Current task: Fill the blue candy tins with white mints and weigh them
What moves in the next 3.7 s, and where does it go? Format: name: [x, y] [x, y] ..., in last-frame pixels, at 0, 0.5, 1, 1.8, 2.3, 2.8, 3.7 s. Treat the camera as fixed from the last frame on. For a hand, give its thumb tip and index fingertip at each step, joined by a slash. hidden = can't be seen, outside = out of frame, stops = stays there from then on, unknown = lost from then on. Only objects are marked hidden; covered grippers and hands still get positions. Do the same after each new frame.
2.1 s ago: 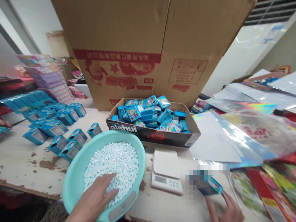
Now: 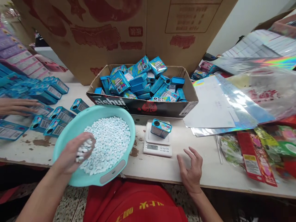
blue candy tin: [161, 128] [161, 128] [161, 129] [142, 132] [109, 136] stops
handful of white mints: [84, 149] [93, 145] [91, 141] [85, 137] [78, 130] stops
left hand: [93, 135]/[93, 138] [95, 133]/[95, 134] [89, 128]/[89, 131] [84, 120]/[84, 129] [66, 106]/[78, 119] [68, 105]/[76, 118] [71, 106]/[81, 121]
right hand: [180, 156]/[184, 150] [173, 142]/[178, 133] [167, 133]/[172, 122] [135, 138]/[141, 126] [96, 144]/[102, 132] [96, 145]/[99, 132] [98, 145]/[104, 133]

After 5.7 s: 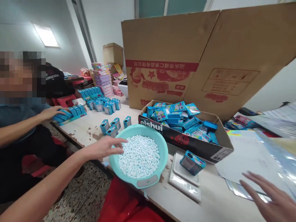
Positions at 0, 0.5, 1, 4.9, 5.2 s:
left hand: [120, 144]/[123, 135] [146, 141]/[148, 136] [159, 187]/[167, 171] [137, 130]/[141, 138] [154, 144]/[147, 142]

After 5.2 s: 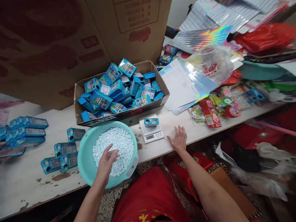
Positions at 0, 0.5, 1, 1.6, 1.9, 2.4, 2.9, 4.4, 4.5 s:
blue candy tin: [151, 122] [151, 122] [151, 122] [152, 123] [140, 127] [124, 138] [142, 129] [149, 125] [149, 125]
left hand: [116, 149]/[112, 143] [129, 149]/[127, 148] [128, 155]/[128, 153] [122, 149]/[123, 146] [110, 136]/[118, 134] [109, 135]/[112, 133] [117, 146]/[117, 142] [124, 141]/[125, 139] [125, 140]/[126, 138]
right hand: [168, 135]/[175, 126] [168, 136]/[175, 127] [167, 136]/[174, 127] [149, 126]/[154, 118] [138, 132]/[143, 124] [120, 141]/[125, 134] [141, 132]/[143, 125] [168, 146]/[169, 142] [161, 138]/[165, 129]

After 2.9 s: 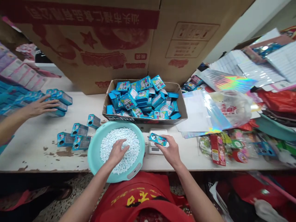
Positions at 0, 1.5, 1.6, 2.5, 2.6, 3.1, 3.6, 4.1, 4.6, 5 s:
blue candy tin: [158, 140] [161, 137] [161, 137] [146, 141] [146, 141] [149, 145] [73, 111] [83, 118] stops
blue candy tin: hidden hidden hidden [128, 102] [128, 102] [128, 102] [128, 102] [128, 102] [128, 104] [146, 139]
left hand: [131, 145]/[129, 142] [138, 144]/[137, 142] [138, 143]/[137, 141] [135, 135]/[136, 134] [139, 138]/[137, 135] [148, 151]/[152, 140] [74, 111]/[63, 107] [112, 105]/[107, 97] [125, 101]/[123, 99] [144, 134]/[144, 137]
right hand: [157, 142]/[160, 136] [172, 164]/[173, 161] [168, 153]/[174, 147] [146, 144]/[147, 139] [145, 144]/[146, 139] [151, 147]/[152, 140] [167, 149]/[169, 146] [170, 148]/[170, 146] [171, 150]/[171, 147] [154, 150]/[163, 134]

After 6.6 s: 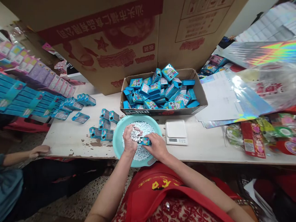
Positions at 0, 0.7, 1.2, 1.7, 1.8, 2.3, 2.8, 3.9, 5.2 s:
blue candy tin: [144, 141] [146, 141] [146, 139] [147, 138] [150, 139] [151, 135] [146, 139] [147, 137] [149, 138]
left hand: [133, 126]/[134, 126] [137, 124]/[137, 128] [138, 125]/[139, 132] [128, 126]/[132, 127] [129, 128]/[131, 129] [152, 142]/[149, 141] [133, 128]/[134, 129] [132, 121]/[134, 126] [137, 122]/[139, 127]
right hand: [144, 145]/[144, 138] [144, 144]/[145, 138] [145, 143]/[146, 137] [145, 143]/[147, 135] [147, 143]/[150, 135] [149, 138]/[151, 131] [145, 142]/[146, 136] [144, 141]/[145, 135] [147, 142]/[148, 135]

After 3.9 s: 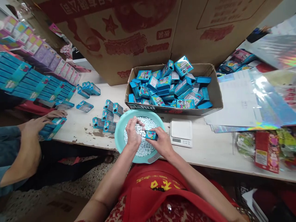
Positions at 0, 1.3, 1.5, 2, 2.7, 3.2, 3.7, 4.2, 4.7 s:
blue candy tin: [150, 135] [152, 136] [152, 139] [167, 134] [187, 124] stops
blue candy tin: hidden [158, 101] [158, 101] [158, 101] [158, 100] [157, 98] [164, 103] [173, 144] hidden
left hand: [136, 117]/[138, 122] [142, 119]/[143, 125] [142, 119]/[143, 125] [144, 128]/[142, 130] [159, 99]/[155, 97] [152, 94]/[152, 93] [155, 106]/[148, 107] [161, 141]/[156, 139] unknown
right hand: [147, 139]/[148, 132] [150, 140]/[151, 134] [150, 142]/[151, 135] [164, 137]/[168, 131] [192, 131]/[199, 125] [198, 138]/[200, 134] [184, 133]/[193, 123] [191, 153]/[194, 127] unknown

